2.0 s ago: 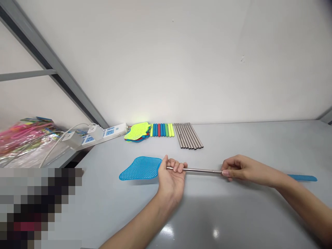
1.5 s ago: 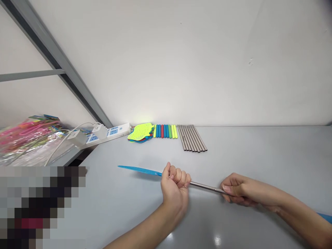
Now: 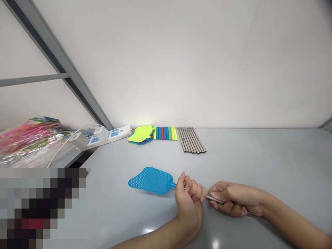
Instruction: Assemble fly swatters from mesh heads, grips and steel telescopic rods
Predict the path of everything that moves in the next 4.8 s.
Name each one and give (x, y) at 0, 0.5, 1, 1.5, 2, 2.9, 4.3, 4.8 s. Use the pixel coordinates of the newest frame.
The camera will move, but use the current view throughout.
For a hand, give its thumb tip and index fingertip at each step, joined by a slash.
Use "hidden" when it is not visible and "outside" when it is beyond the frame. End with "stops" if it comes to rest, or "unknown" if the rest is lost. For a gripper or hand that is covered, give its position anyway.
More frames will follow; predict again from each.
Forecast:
blue telescopic fly swatter: (217, 201) (214, 177) (203, 164) (208, 167) (210, 168) (215, 166) stops
left hand: (185, 173)/(187, 192) (169, 155)/(176, 157) (161, 156)/(171, 152) (164, 156)/(174, 153) (167, 156)/(177, 154) (173, 149)/(184, 151) (176, 156)/(183, 157) (176, 156)/(182, 157)
right hand: (209, 194)/(216, 205) (208, 180)/(205, 182) (199, 152)/(197, 155) (201, 154)/(199, 159) (196, 155)/(192, 155) (204, 152)/(203, 157) (201, 153)/(209, 154) (201, 152)/(206, 154)

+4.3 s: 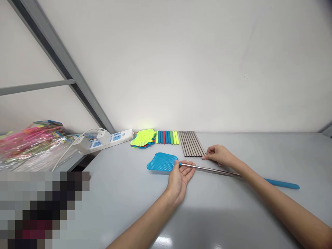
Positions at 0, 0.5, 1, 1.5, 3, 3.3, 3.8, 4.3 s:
right hand: (203, 158)/(210, 159) (203, 156)/(208, 158) (203, 155)/(209, 158) (203, 157)/(207, 158) (199, 157)/(205, 160) (199, 157)/(205, 159) (207, 167)/(216, 176) (206, 168)/(213, 182)

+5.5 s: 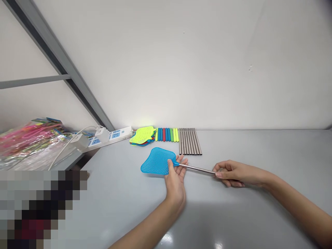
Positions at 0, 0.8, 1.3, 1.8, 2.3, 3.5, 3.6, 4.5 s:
blue telescopic fly swatter: (213, 173) (202, 165) (203, 169) (202, 169) (206, 174) (210, 174) stops
left hand: (170, 159)/(177, 156) (162, 160)/(169, 154) (167, 158)/(176, 154) (169, 161)/(176, 156) (174, 161)/(182, 158) (177, 162)/(185, 159) (179, 161)/(186, 159) (180, 162)/(186, 160)
right hand: (216, 174)/(216, 178) (222, 166)/(230, 175) (222, 173)/(226, 183) (218, 172)/(224, 182) (219, 178)/(222, 188) (215, 179)/(220, 183) (215, 175)/(222, 182) (214, 177)/(220, 185)

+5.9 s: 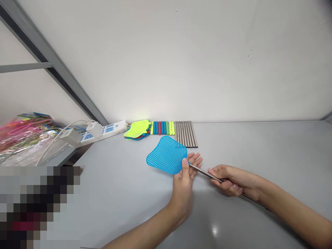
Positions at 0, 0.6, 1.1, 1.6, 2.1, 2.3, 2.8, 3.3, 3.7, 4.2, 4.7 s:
blue telescopic fly swatter: (212, 176) (212, 179) (206, 171) (213, 180) (199, 166) (197, 165) (201, 169) (193, 164) (182, 160) (183, 168) (183, 160)
left hand: (186, 159)/(194, 154) (191, 163)/(198, 159) (184, 159)/(190, 156) (191, 164)/(199, 162) (169, 154)/(176, 151) (165, 154)/(172, 153) (171, 159)/(179, 156) (165, 154)/(174, 151) (158, 155)/(167, 151) (162, 163)/(172, 160) (163, 155)/(173, 152)
right hand: (207, 171)/(218, 184) (206, 171)/(214, 186) (205, 176)/(210, 182) (205, 170)/(210, 187) (213, 172)/(215, 177) (215, 173)/(218, 177) (214, 171)/(222, 183) (218, 174)/(217, 178) (222, 163)/(227, 170) (220, 168)/(230, 181) (221, 165)/(225, 169)

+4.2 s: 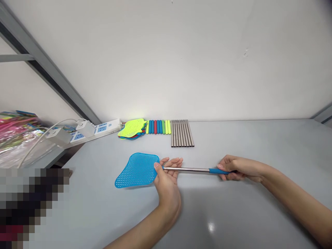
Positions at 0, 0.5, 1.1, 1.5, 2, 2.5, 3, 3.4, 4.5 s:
blue telescopic fly swatter: (179, 169) (179, 160) (181, 166) (181, 162) (179, 161) (177, 163) (176, 161) (177, 162) (179, 163)
left hand: (157, 164)/(168, 160) (159, 156)/(169, 152) (164, 158)/(175, 155) (164, 155)/(174, 153) (164, 155)/(173, 151) (165, 157)/(175, 153) (166, 156)/(175, 152) stops
right hand: (217, 167)/(226, 181) (218, 165)/(222, 169) (213, 166)/(220, 177) (217, 169)/(218, 174) (219, 163)/(227, 170) (217, 165)/(228, 176) (217, 167)/(217, 170) (214, 163)/(219, 173) (214, 173)/(219, 178)

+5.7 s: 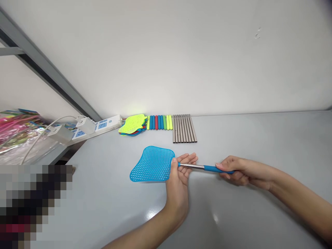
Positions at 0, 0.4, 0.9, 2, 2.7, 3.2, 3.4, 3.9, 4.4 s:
blue telescopic fly swatter: (183, 165) (182, 165) (180, 158) (184, 158) (188, 155) (189, 156) (191, 156) (194, 150) (201, 150)
left hand: (177, 158)/(189, 155) (176, 157)/(188, 154) (171, 151)/(182, 148) (184, 152)/(197, 151) (186, 149)/(193, 151) (185, 148)/(188, 152) (186, 149)/(190, 152) (186, 146)/(193, 145) (168, 140)/(169, 134)
right hand: (217, 165)/(230, 179) (216, 166)/(229, 180) (216, 165)/(218, 172) (215, 174)/(220, 184) (211, 165)/(211, 178) (211, 163)/(209, 177) (212, 163)/(211, 177) (214, 159)/(217, 172) (222, 154)/(220, 168)

